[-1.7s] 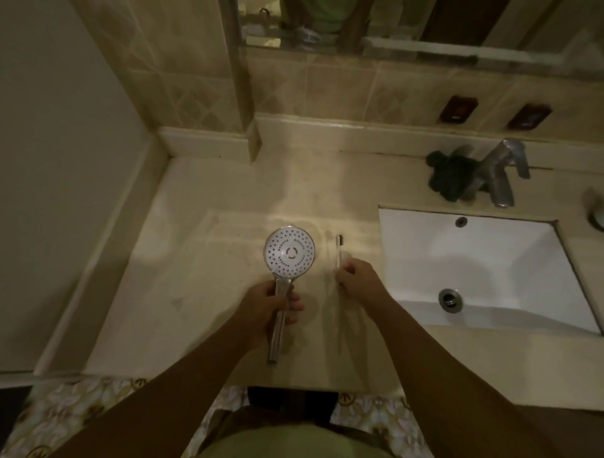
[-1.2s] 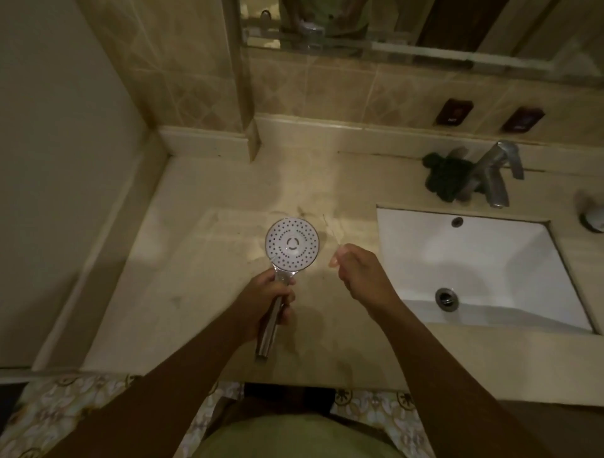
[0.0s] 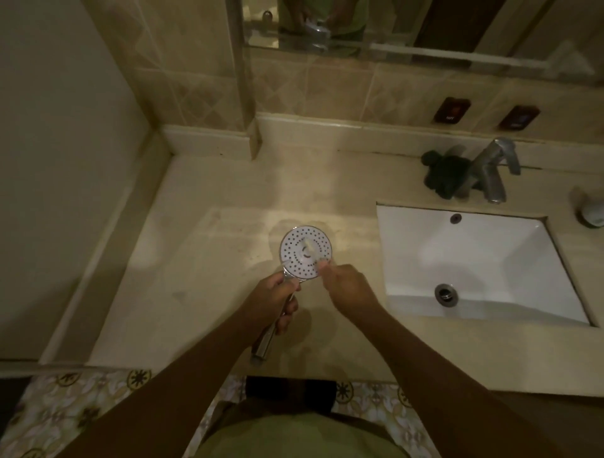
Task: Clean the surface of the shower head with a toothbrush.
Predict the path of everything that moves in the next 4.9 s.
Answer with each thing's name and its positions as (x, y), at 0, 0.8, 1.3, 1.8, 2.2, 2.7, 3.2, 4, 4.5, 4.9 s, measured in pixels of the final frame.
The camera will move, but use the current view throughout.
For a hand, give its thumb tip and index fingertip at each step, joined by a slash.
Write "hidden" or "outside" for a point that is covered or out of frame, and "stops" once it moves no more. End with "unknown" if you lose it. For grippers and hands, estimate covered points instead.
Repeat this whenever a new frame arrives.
chrome handheld shower head: (300, 266) (300, 264) (297, 268) (309, 250) (307, 267) (297, 268) (291, 266) (289, 262) (292, 266) (295, 265)
white toothbrush with dark bristles: (317, 257) (297, 273) (322, 243) (291, 258) (335, 241) (301, 268) (290, 281) (301, 281) (320, 267) (324, 286)
left hand: (297, 281)/(299, 291) (298, 280)/(302, 285) (293, 283)/(299, 284) (305, 262)/(311, 272) (303, 283)/(309, 286) (294, 283)/(300, 285) (287, 285)/(290, 292) (288, 281)/(294, 287) (292, 281)/(299, 291) (295, 278)/(302, 289)
right hand: (318, 260)/(321, 288) (305, 275)/(303, 292) (324, 243)/(324, 270) (301, 262)/(306, 287) (341, 241)/(336, 264) (305, 270)/(308, 294) (303, 283)/(299, 282) (309, 285)/(318, 310) (327, 272)/(329, 294) (327, 288)/(330, 306)

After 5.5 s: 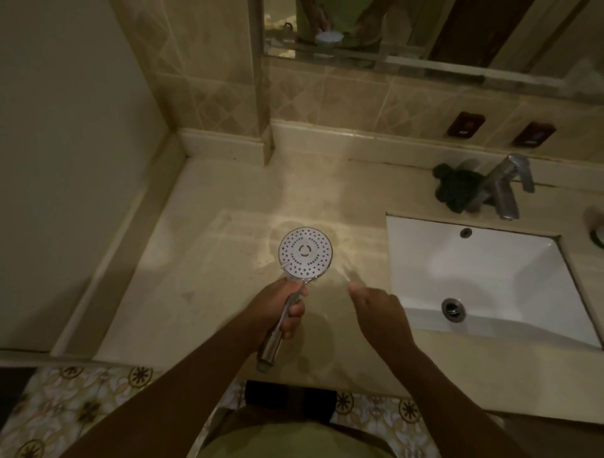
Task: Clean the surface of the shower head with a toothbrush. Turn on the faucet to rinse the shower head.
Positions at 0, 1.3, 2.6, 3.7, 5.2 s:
chrome handheld shower head: (301, 269) (302, 279) (292, 271) (284, 277) (336, 267)
white toothbrush with dark bristles: (352, 278) (334, 252) (311, 262) (323, 263) (313, 281)
left hand: (302, 283)/(308, 294) (301, 296)/(303, 305) (288, 285)/(291, 294) (283, 292)/(284, 301) (334, 279)/(341, 292)
right hand: (350, 284)/(350, 305) (340, 250)/(339, 267) (313, 268)/(317, 290) (331, 264)/(327, 284) (336, 274)/(327, 277)

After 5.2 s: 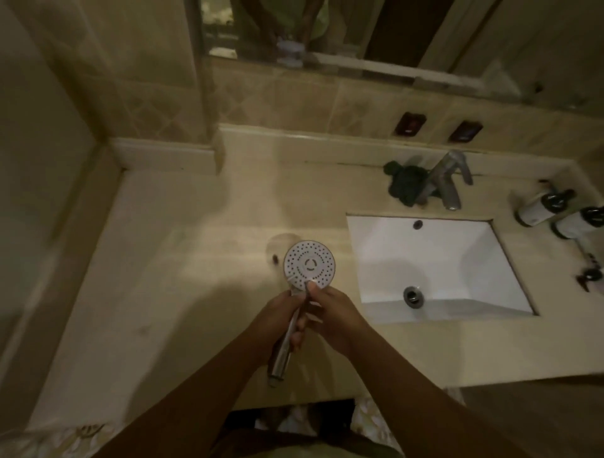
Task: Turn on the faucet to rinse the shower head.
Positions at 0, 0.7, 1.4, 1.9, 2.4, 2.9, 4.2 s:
chrome handheld shower head: (306, 277) (438, 253) (435, 243) (435, 247) (432, 244) (438, 249) (436, 250)
chrome faucet lever: (462, 166) (462, 166) (462, 166) (462, 166) (447, 169) (446, 166) (442, 165)
left hand: (305, 290)/(314, 301) (457, 277)/(447, 270) (449, 264)/(443, 256) (447, 264)/(440, 258) (438, 261)/(435, 251) (444, 250)/(442, 254) (430, 242)/(444, 262)
right hand: (307, 284)/(297, 288) (444, 254)/(428, 255) (441, 244)/(427, 248) (459, 218)/(459, 225) (437, 167)/(441, 152) (439, 165)/(440, 154) (436, 164)/(435, 155)

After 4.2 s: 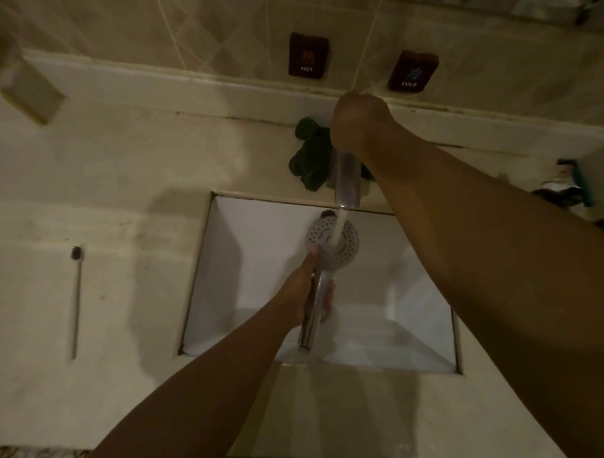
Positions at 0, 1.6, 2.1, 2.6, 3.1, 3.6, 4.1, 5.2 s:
chrome handheld shower head: (329, 259) (323, 273) (330, 265) (330, 262) (323, 267) (314, 250) (309, 249) (346, 72)
chrome faucet lever: (352, 129) (352, 128) (354, 128) (354, 129) (354, 128) (355, 130) (354, 143) (363, 138)
left hand: (319, 247)/(341, 276) (311, 262)/(317, 283) (318, 255)/(326, 278) (328, 252)/(338, 280) (325, 271)/(326, 290) (322, 255)/(326, 275) (316, 253)/(319, 269) (354, 125)/(373, 94)
right hand: (339, 128)/(348, 112) (341, 128)/(345, 121) (340, 124)/(350, 111) (340, 125)/(350, 111) (339, 127)/(351, 111) (339, 128)/(353, 106) (337, 128)/(360, 96) (318, 217)/(319, 215)

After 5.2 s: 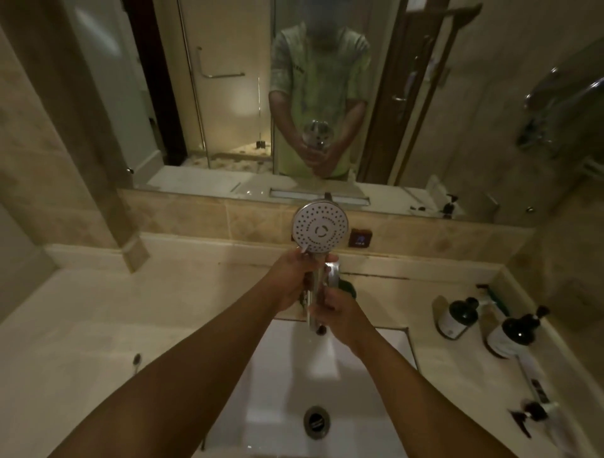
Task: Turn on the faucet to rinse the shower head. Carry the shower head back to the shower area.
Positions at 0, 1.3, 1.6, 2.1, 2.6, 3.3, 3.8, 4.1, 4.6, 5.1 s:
chrome handheld shower head: (318, 244) (366, 266) (423, 325) outside hidden hidden hidden hidden hidden hidden
left hand: (323, 263)/(330, 251) (361, 300)/(371, 288) (417, 365)/(427, 353) outside unknown
right hand: (311, 308)/(311, 307) (360, 280)/(354, 277) (414, 345)/(408, 336) outside unknown

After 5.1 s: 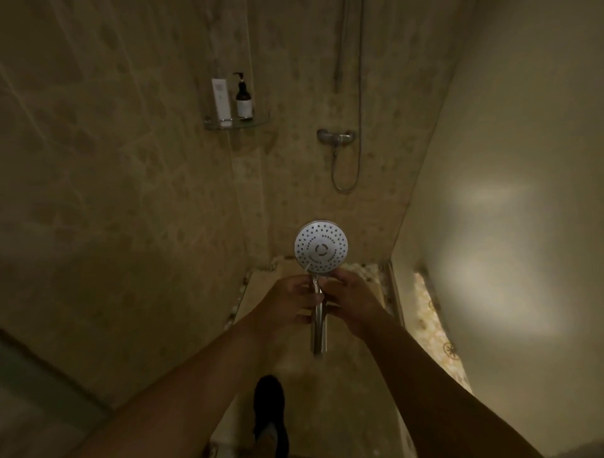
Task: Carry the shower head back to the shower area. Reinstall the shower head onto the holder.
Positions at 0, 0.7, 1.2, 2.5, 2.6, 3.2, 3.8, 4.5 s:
chrome handheld shower head: (320, 265) (309, 164) (321, 130) (363, 71) (363, 63) outside outside outside
metal shower hose: (361, 109) (361, 109) (361, 109) (361, 109) (361, 109) (366, 29) (366, 1) outside
left hand: (321, 297)/(326, 285) (311, 178)/(315, 171) (319, 145)/(322, 140) (362, 94)/(362, 75) (361, 87)/(359, 71) (357, 7)/(362, 6) outside outside
right hand: (319, 282)/(311, 274) (310, 173)/(307, 172) (318, 138)/(316, 138) (358, 88)/(357, 83) (358, 78)/(357, 74) (372, 8)/(372, 2) outside outside

